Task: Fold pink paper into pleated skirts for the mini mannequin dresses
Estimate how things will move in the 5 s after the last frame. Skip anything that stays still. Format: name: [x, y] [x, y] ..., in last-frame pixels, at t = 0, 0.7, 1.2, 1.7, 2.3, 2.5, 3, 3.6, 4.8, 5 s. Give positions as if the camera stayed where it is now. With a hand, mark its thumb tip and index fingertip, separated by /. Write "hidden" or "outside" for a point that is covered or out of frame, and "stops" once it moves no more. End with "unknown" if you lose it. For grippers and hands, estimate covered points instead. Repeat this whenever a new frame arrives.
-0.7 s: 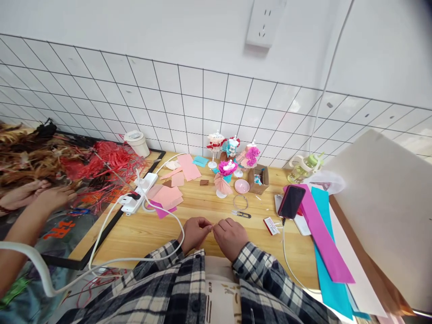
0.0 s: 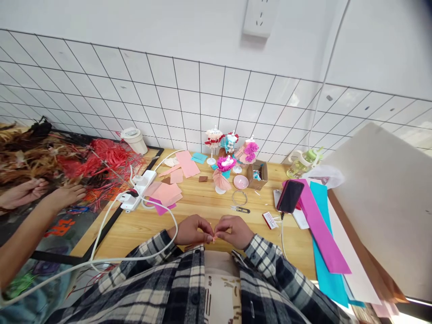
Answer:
pleated pink paper: [211, 237] [197, 227] [199, 237] [212, 237] [214, 232] [212, 232] [218, 233] [213, 226] [212, 221] [209, 218]
left hand: [200, 236]/[201, 239] [197, 215]/[196, 218] [202, 223]/[203, 223] [204, 222]/[203, 224] [200, 214]/[201, 218] [201, 215]/[202, 218] [200, 217]/[199, 218] [198, 212]/[196, 214] [193, 208]/[195, 210] [191, 206]/[192, 207]
right hand: [201, 232]/[201, 234] [202, 227]/[197, 223] [200, 222]/[201, 219] [207, 216]/[207, 218] [210, 218]/[207, 219] [206, 221]/[207, 222] [210, 215]/[207, 220] [207, 218]/[206, 213] [207, 216]/[204, 211] [201, 219]/[199, 215]

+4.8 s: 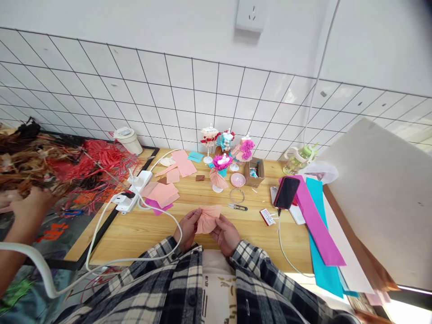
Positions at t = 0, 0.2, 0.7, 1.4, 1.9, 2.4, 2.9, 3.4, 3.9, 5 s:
pleated pink paper: [209, 220] [206, 217] [207, 216] [207, 216] [205, 220] [209, 224] [210, 226] [212, 225] [203, 209] [193, 212]
left hand: [189, 207]/[192, 209] [187, 206]/[189, 207] [187, 205]/[191, 209] [186, 206]/[187, 209] [185, 207]/[185, 211] [189, 209]/[189, 211] [195, 215]/[194, 213] [197, 223]/[198, 212] [187, 217]/[191, 218] [184, 225]/[189, 225]
right hand: [204, 215]/[201, 211] [198, 219]/[196, 214] [195, 226]/[202, 206] [192, 224]/[192, 224] [199, 222]/[195, 214] [205, 216]/[202, 221] [208, 214]/[213, 200] [203, 220]/[200, 209] [216, 222]/[213, 208] [263, 221]/[258, 220]

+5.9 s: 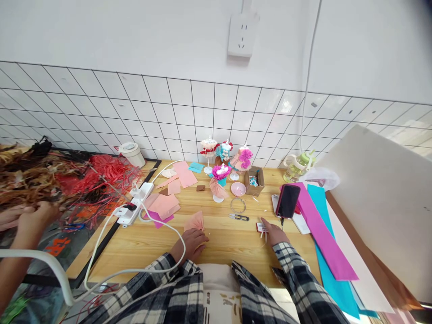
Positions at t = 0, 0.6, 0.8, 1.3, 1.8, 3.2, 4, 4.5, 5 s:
small white and red card: [261, 228] [239, 245] [238, 244] [235, 245] [242, 240] [261, 225] stops
thin white tape strip: hidden hidden hidden hidden [228, 236] [223, 232] [218, 234] [219, 236] [219, 238]
left hand: [192, 243]/[196, 240] [213, 239]/[213, 241] [219, 243]/[215, 242] [217, 246]/[214, 246] [215, 240]/[214, 240] [207, 236]/[210, 237] [205, 237]/[205, 239] [204, 238]/[207, 242] [205, 238]/[207, 243]
right hand: [257, 234]/[247, 220] [234, 248]/[230, 236] [231, 249]/[226, 237] [226, 254]/[223, 239] [234, 248]/[232, 238] [214, 228]/[214, 231] [208, 236]/[205, 236] stops

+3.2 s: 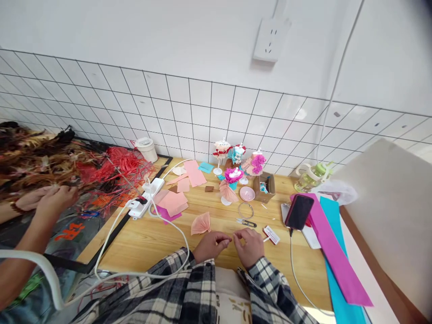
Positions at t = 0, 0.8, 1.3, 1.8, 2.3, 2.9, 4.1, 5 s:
thin white tape strip: [232, 238] [226, 239] [228, 241] [227, 243] [225, 245] [227, 240] [226, 244] [222, 240]
right hand: [223, 232]/[223, 235] [216, 240]/[213, 240] [216, 240]/[214, 241] [217, 241]/[214, 241] [215, 244]/[212, 244] [218, 238]/[214, 238] [215, 239]/[215, 241] [256, 184]/[254, 180]

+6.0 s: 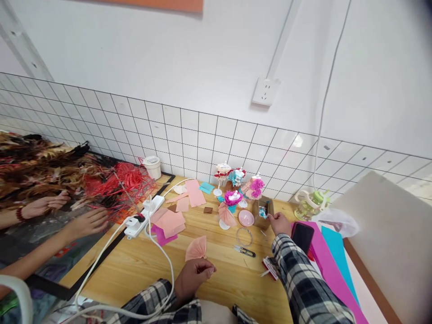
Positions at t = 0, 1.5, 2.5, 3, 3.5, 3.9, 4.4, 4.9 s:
pleated pink paper: [196, 248] [196, 248] [202, 258] [205, 263] [221, 274] [222, 276] [216, 276] [218, 279]
left hand: [201, 268]/[202, 271] [202, 262]/[204, 265] [193, 252]/[201, 247] [198, 253]/[196, 252] [217, 256]/[217, 254] [218, 258]/[218, 258] [216, 255]/[216, 258] [216, 260]/[214, 268]
right hand: [256, 213]/[258, 216] [204, 259]/[203, 260] [218, 261]/[218, 251] [216, 268]/[215, 266] [220, 249]/[215, 247] [221, 254]/[216, 250] [219, 262]/[212, 253] [218, 262]/[213, 252]

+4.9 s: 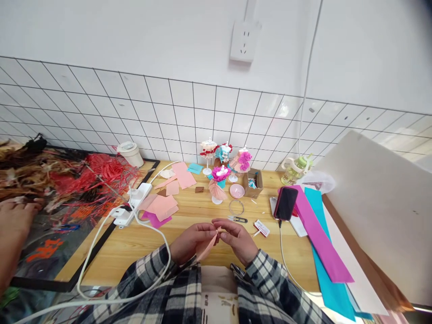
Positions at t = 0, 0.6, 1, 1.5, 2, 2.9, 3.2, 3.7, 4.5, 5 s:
pleated pink paper: [209, 246] [211, 237] [214, 235] [219, 236] [228, 232] [218, 223] [215, 225] [215, 227] [213, 229] [213, 232]
mini mannequin in magenta, blue and pink dress: [219, 183] [219, 183] [219, 183] [219, 183] [220, 182] [213, 203] [214, 204] [215, 203] [217, 206] [216, 208]
left hand: [205, 230]/[205, 238] [203, 228]/[203, 223] [204, 225]/[202, 228] [206, 226]/[204, 229] [208, 186]/[201, 169] [200, 193]/[206, 189] [201, 192]/[205, 191] [201, 191]/[211, 194] [204, 200]/[213, 200] [208, 214]/[215, 201]
right hand: [208, 232]/[203, 224] [210, 223]/[208, 223] [204, 224]/[206, 225] [205, 223]/[206, 222] [222, 219]/[220, 219] [211, 209]/[210, 209] [209, 205]/[207, 205] [208, 207]/[210, 204] stops

